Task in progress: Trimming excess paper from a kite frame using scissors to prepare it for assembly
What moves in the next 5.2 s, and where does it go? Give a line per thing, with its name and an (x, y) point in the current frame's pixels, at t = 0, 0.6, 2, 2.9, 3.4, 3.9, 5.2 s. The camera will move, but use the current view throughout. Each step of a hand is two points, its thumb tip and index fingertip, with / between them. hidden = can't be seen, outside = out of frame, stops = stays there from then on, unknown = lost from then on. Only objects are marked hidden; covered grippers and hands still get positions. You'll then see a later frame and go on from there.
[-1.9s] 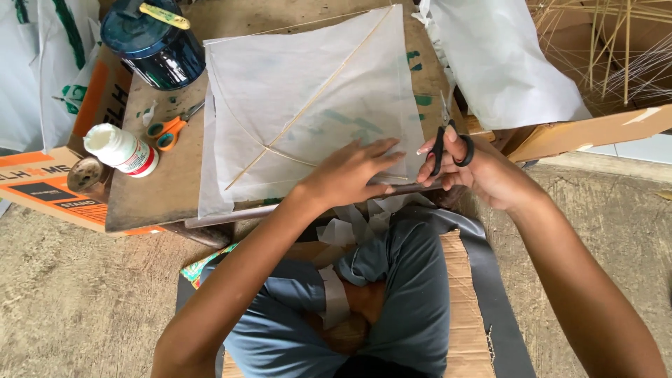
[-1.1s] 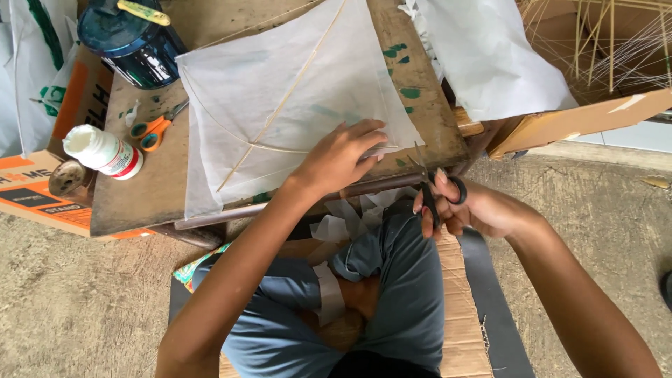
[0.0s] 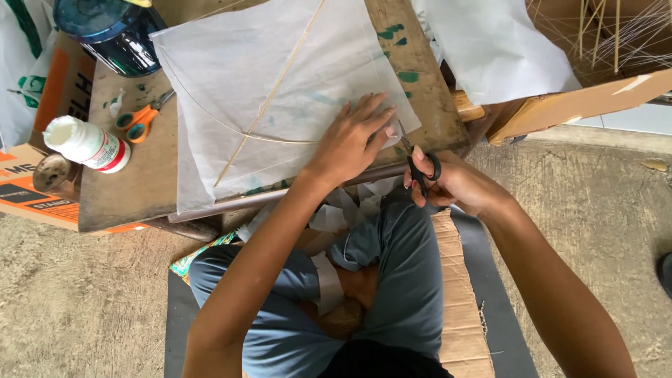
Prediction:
black-handled scissors: (413, 156) (410, 160) (405, 151) (402, 146) (402, 145) (400, 138) (401, 129)
left hand: (390, 128)/(395, 111) (383, 126)/(390, 110) (372, 126)/(381, 109) (365, 127)/(379, 106) (359, 120)/(373, 101) stops
right hand: (411, 145)/(407, 193) (403, 155)/(409, 198) (394, 138)/(402, 176) (390, 129)/(404, 172) (391, 127)/(406, 171) (386, 122)/(404, 162) (389, 109)/(404, 154)

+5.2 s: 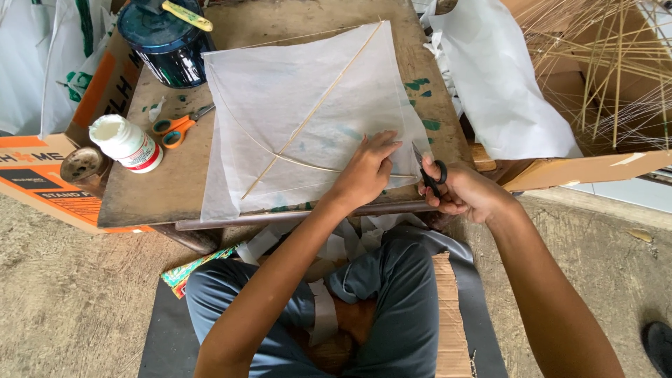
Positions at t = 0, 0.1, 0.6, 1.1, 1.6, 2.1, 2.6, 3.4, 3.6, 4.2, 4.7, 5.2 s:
black-handled scissors: (426, 170) (427, 169) (423, 161) (422, 159) (420, 152) (420, 148) (421, 144) (420, 138) (420, 135) (419, 131) (418, 128) (415, 123)
left hand: (387, 157)/(403, 142) (388, 158)/(403, 141) (386, 155)/(402, 139) (385, 154)/(402, 140) (384, 153)/(401, 139) (385, 153)/(401, 138) (385, 154)/(401, 140) (390, 129)/(389, 108) (397, 140)/(390, 112) (395, 140)/(386, 115) stops
right hand: (419, 151)/(426, 193) (419, 150)/(426, 193) (413, 146)/(418, 179) (414, 143)/(418, 180) (414, 133)/(415, 174) (415, 127)/(417, 167) (412, 122)/(417, 164) (410, 120)/(414, 157) (411, 117)/(415, 154) (409, 113)/(414, 150) (409, 109)/(415, 147) (405, 106)/(411, 141)

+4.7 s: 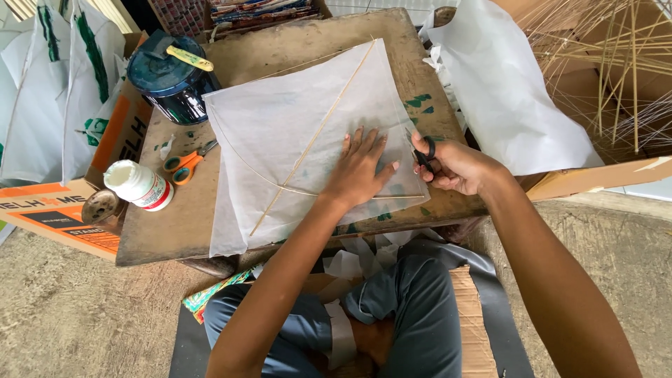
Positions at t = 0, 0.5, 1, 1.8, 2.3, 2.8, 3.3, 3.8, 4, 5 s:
black-handled scissors: (419, 150) (416, 145) (416, 141) (416, 137) (415, 133) (414, 130) (412, 126) stops
left hand: (396, 164)/(385, 138) (396, 165)/(384, 139) (396, 164)/(385, 139) (395, 140)/(384, 117) (396, 138)/(383, 119) (394, 136)/(383, 120) (392, 134)/(382, 121) (391, 133)/(382, 120) stops
right hand: (408, 133)/(418, 169) (404, 129)/(413, 162) (401, 126)/(412, 159) (400, 124)/(408, 157) (400, 121)/(411, 152) (401, 115)/(410, 148) (399, 112)/(408, 145) (396, 113)/(408, 142) (395, 105)/(405, 139) (400, 104)/(408, 143)

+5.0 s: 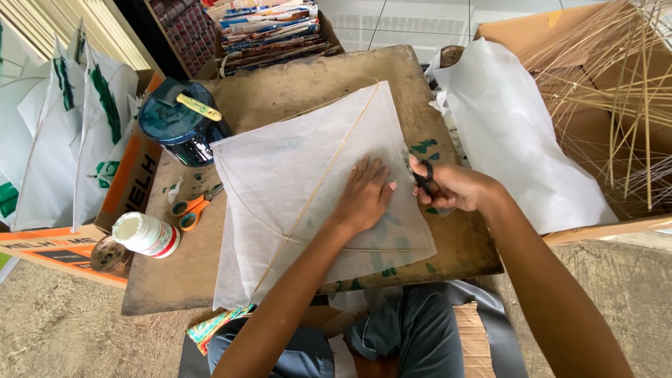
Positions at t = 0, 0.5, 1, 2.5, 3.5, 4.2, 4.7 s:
black-handled scissors: (418, 174) (421, 166) (419, 165) (409, 158) stops
left hand: (394, 182)/(387, 169) (392, 168)/(389, 155) (397, 170)/(389, 149) (388, 165)/(387, 149) (398, 176)/(401, 160) stops
right hand: (407, 158)/(414, 193) (412, 153)/(420, 189) (407, 153)/(417, 187) (395, 145)/(406, 178) (404, 138)/(410, 175) (398, 145)/(409, 178) (394, 146)/(406, 178)

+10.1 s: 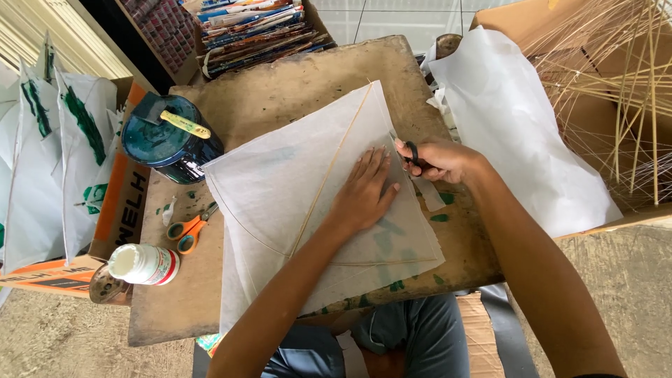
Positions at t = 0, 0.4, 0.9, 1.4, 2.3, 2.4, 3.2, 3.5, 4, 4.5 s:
white paper kite with bamboo frame: (319, 196) (319, 196) (319, 197) (319, 200) (321, 214) (321, 216) (320, 226) stops
left hand: (399, 184)/(390, 156) (399, 184)/(390, 156) (398, 184)/(390, 157) (379, 163)/(374, 139) (381, 173)/(370, 146) (380, 175)/(371, 148) (380, 179)/(371, 155) stops

